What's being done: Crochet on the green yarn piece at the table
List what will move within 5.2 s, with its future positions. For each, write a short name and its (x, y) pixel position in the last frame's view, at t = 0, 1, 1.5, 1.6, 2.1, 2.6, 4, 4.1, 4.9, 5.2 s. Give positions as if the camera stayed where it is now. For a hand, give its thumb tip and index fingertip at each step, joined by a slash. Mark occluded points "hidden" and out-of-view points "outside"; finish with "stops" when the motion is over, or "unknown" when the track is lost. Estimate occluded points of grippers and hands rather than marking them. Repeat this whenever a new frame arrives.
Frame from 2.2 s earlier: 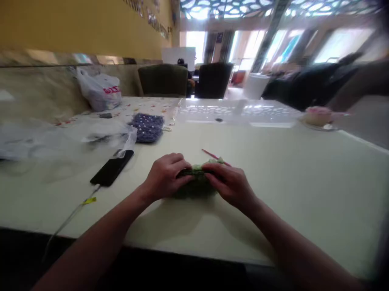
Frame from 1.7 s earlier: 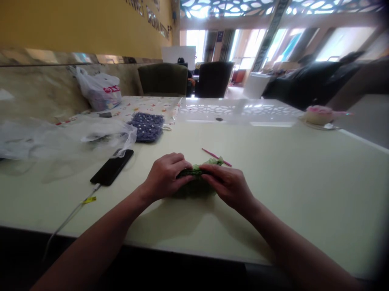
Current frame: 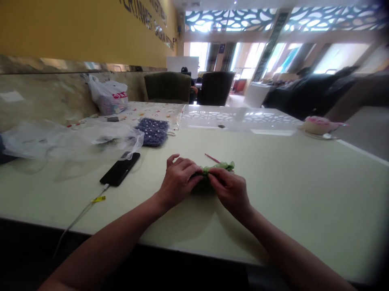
green crocheted pouch: (204, 179) (198, 181) (198, 183) (197, 182) (196, 182) (191, 231) (186, 206) (187, 201) (192, 211) (187, 231)
small metal clasp: hidden hidden (202, 169) (203, 167) (199, 173) (195, 178) (199, 172) (201, 170) (210, 165) (207, 168)
left hand: (201, 175)/(200, 173) (194, 174)/(193, 170) (195, 171)/(193, 175) (195, 172)/(194, 174) (194, 171)/(192, 176) (191, 192)/(195, 194) (187, 159)/(180, 168) (181, 153)/(175, 164) (195, 183)/(195, 183) (194, 185)/(185, 193)
right hand: (211, 175)/(208, 175) (204, 166)/(208, 161) (204, 171)/(199, 167) (204, 170)/(202, 166) (204, 171)/(204, 171) (198, 179)/(198, 181) (202, 175)/(201, 174) (205, 172)/(203, 172) (214, 169)/(209, 165) (211, 172)/(206, 170)

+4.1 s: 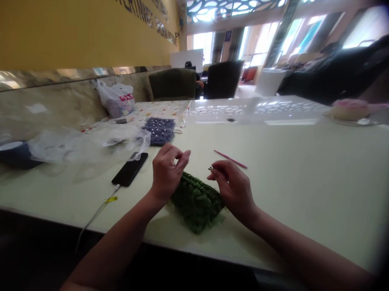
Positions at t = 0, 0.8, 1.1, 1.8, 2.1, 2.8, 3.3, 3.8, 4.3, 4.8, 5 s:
green crocheted pouch: (197, 202) (202, 211) (198, 233) (212, 187) (211, 186) (204, 180) (205, 180) (208, 175) (208, 174) (210, 171) (210, 172)
small metal clasp: (211, 168) (220, 163) (217, 166) (226, 158) (227, 156) (210, 168) (209, 170) (208, 170) (206, 169) (208, 170) (209, 171)
left hand: (188, 151)/(182, 162) (204, 182)/(204, 182) (203, 184)/(195, 193) (202, 156)/(199, 164) (205, 173)/(207, 175) (201, 169)/(204, 172) (203, 170)/(205, 174) (204, 171)/(206, 175) (204, 171)/(205, 174) stops
right hand: (215, 170)/(213, 170) (225, 167)/(219, 163) (222, 170)/(216, 168) (230, 160)/(227, 157) (232, 158)/(229, 157) (215, 169)/(215, 174) (212, 171)/(214, 177) (211, 171)/(212, 179) (210, 172)/(209, 177) (211, 173)/(212, 183) (213, 174)/(213, 184)

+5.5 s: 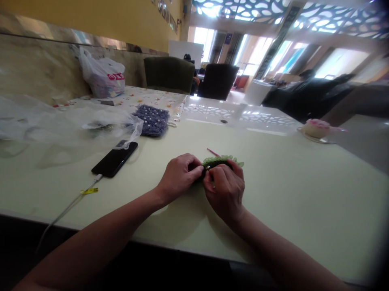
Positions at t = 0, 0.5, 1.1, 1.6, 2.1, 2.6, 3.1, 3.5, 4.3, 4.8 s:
left hand: (201, 167)/(202, 170) (201, 166)/(202, 169) (201, 167)/(204, 168) (201, 167)/(203, 168) (202, 169)/(206, 171) (203, 168)/(207, 170) (202, 165)/(203, 166) (203, 167)/(203, 168) (208, 178)/(209, 175) (206, 177)/(210, 174)
right hand: (210, 171)/(210, 181) (214, 170)/(213, 178) (214, 167)/(214, 177) (213, 168)/(212, 175) (213, 168)/(209, 174) (212, 167)/(212, 168) (207, 172)/(215, 171) (209, 176)/(213, 169) (215, 182)/(219, 184) (219, 181)/(219, 177)

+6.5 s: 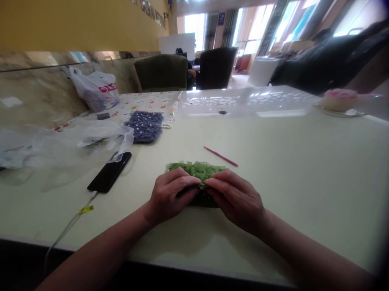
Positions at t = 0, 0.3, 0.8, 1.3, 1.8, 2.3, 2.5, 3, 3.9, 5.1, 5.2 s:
green crocheted pouch: (199, 180) (200, 180) (199, 181) (199, 182) (200, 186) (200, 190) (199, 191) (200, 180) (199, 182) (200, 195) (200, 195)
small metal clasp: hidden (202, 186) (203, 186) (204, 188) (204, 190) (203, 185) (202, 186) (202, 181) (202, 173) (202, 182) (203, 183)
left hand: (197, 187)/(203, 183) (197, 187)/(202, 183) (199, 188)/(203, 184) (199, 188)/(203, 184) (200, 190)/(204, 187) (199, 186)/(203, 183) (197, 187)/(202, 184) (187, 176)/(194, 176) (196, 196)/(192, 176) (195, 189)/(188, 188) (195, 189)/(188, 187)
right hand: (211, 188)/(205, 185) (212, 188)/(206, 185) (213, 189)/(206, 186) (213, 190)/(206, 186) (213, 191)/(204, 192) (211, 186)/(206, 187) (210, 188)/(205, 189) (215, 174)/(210, 173) (215, 179)/(213, 180) (206, 190)/(206, 188) (207, 188)/(209, 191)

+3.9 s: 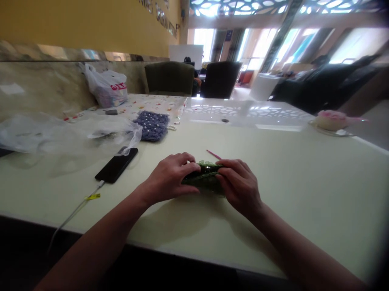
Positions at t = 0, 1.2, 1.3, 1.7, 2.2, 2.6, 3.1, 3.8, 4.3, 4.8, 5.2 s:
green crocheted pouch: (205, 178) (206, 188) (206, 188) (206, 189) (206, 191) (206, 193) (206, 197) (209, 202) (210, 205) stops
small metal clasp: (208, 170) (208, 177) (209, 178) (208, 177) (209, 178) (208, 182) (205, 183) (207, 185) (207, 188) (207, 190) (208, 191)
left hand: (201, 190)/(198, 172) (202, 183)/(195, 181) (202, 182)/(195, 181) (203, 183)/(204, 179) (206, 185)/(206, 175) (204, 185)/(203, 179) (199, 186)/(203, 183) (202, 188)/(205, 188) (202, 190)/(206, 190) (204, 196)/(206, 194) (204, 195)/(204, 194)
right hand: (219, 176)/(217, 177) (212, 184)/(212, 182) (212, 183)/(214, 185) (213, 183)/(214, 186) (213, 186)/(215, 190) (214, 185)/(212, 185) (213, 187)/(210, 182) (212, 190)/(212, 191) (213, 193)/(217, 196) (211, 197)/(213, 197) (212, 194)/(212, 196)

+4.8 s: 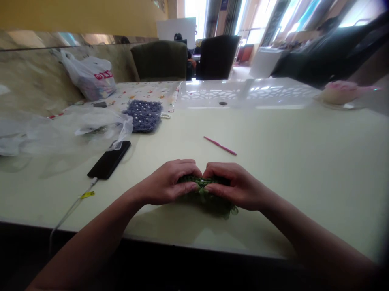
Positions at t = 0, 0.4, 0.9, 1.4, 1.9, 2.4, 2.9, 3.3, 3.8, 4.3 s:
green crocheted pouch: (205, 196) (206, 197) (206, 198) (207, 188) (202, 188) (199, 168) (193, 165) (191, 162) (191, 167) (190, 167)
left hand: (198, 186)/(201, 184) (199, 185)/(200, 184) (199, 186)/(200, 185) (197, 177)/(201, 168) (190, 176)/(195, 178) (182, 165)/(181, 158) (174, 147)/(175, 136) (178, 151)/(176, 144) (177, 150)/(169, 137) (204, 182)/(208, 164)
right hand: (206, 187)/(209, 187) (207, 184)/(208, 186) (208, 186)/(212, 188) (211, 175)/(209, 171) (214, 174)/(209, 180) (220, 159)/(219, 145) (222, 151)/(220, 150) (212, 157)/(213, 150) (212, 163)/(212, 160) (204, 179)/(205, 183)

